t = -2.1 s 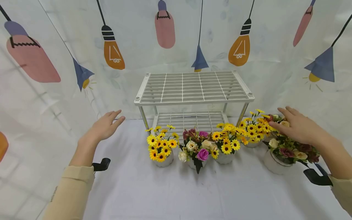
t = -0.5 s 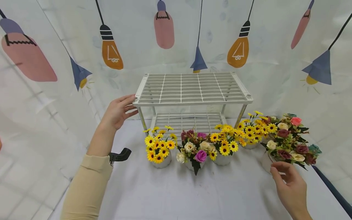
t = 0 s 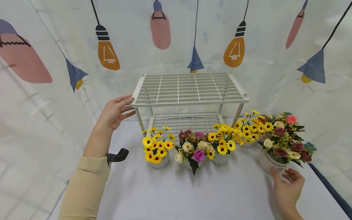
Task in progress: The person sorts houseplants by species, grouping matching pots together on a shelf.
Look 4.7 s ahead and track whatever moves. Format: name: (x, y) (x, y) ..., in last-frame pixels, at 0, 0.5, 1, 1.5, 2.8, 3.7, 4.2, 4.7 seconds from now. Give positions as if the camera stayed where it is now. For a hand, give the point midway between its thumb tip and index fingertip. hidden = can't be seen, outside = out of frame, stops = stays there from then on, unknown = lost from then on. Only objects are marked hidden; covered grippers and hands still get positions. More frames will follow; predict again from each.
white pot of burgundy and cream roses: (281, 153) (281, 152) (282, 152) (289, 145) (260, 109) (197, 65) (167, 64) (157, 62)
right hand: (279, 169) (277, 161) (277, 160) (281, 156) (249, 119) (190, 80) (162, 76) (151, 73)

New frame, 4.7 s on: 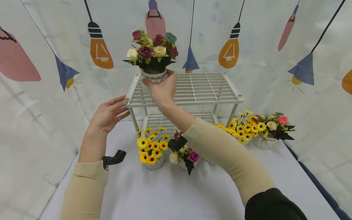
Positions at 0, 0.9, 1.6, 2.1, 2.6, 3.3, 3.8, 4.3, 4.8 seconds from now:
right hand: (147, 72) (145, 70) (168, 74) (197, 93) (229, 115) (250, 137) (244, 141) stops

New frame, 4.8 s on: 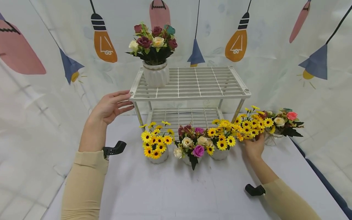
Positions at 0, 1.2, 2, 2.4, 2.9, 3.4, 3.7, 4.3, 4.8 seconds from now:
white pot of yellow sunflowers: (251, 126) (265, 123) (285, 101) (284, 87) (261, 66) (224, 61) (209, 58) (193, 56) (190, 55)
right hand: (248, 136) (257, 127) (282, 106) (276, 91) (251, 76) (217, 72) (201, 69) (186, 66) (183, 65)

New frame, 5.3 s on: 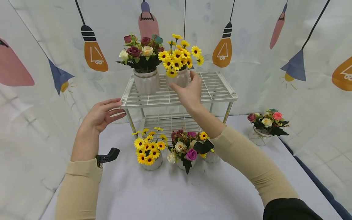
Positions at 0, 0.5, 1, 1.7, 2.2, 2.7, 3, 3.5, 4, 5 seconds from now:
twine-tied pot with coral and cream roses: (266, 126) (266, 126) (266, 126) (266, 126) (266, 126) (266, 126) (264, 125) (264, 125) (264, 126) (270, 118)
right hand: (175, 76) (191, 89) (212, 106) (240, 130) (255, 136) (261, 137) (261, 135) (262, 133) (261, 132) (266, 124)

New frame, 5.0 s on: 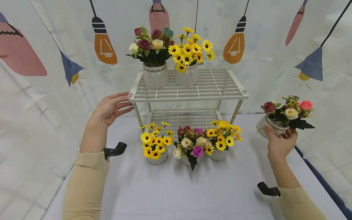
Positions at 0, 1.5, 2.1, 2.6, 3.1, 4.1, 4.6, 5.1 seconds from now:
twine-tied pot with coral and cream roses: (283, 119) (282, 63) (247, 56) (228, 55) (221, 56) stops
right hand: (276, 125) (269, 75) (238, 66) (221, 64) (216, 63) (226, 76) (242, 100) (246, 135)

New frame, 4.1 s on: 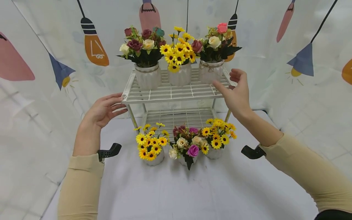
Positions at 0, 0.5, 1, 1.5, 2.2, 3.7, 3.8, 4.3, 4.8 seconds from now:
white pot of yellow sunflowers: (216, 139) (216, 139) (216, 139) (216, 139) (216, 139) (215, 123) (214, 122) (212, 118) (212, 119)
right hand: (218, 74) (235, 98) (240, 133) (223, 146) (212, 146) (210, 131) (209, 129) (212, 126) (211, 130)

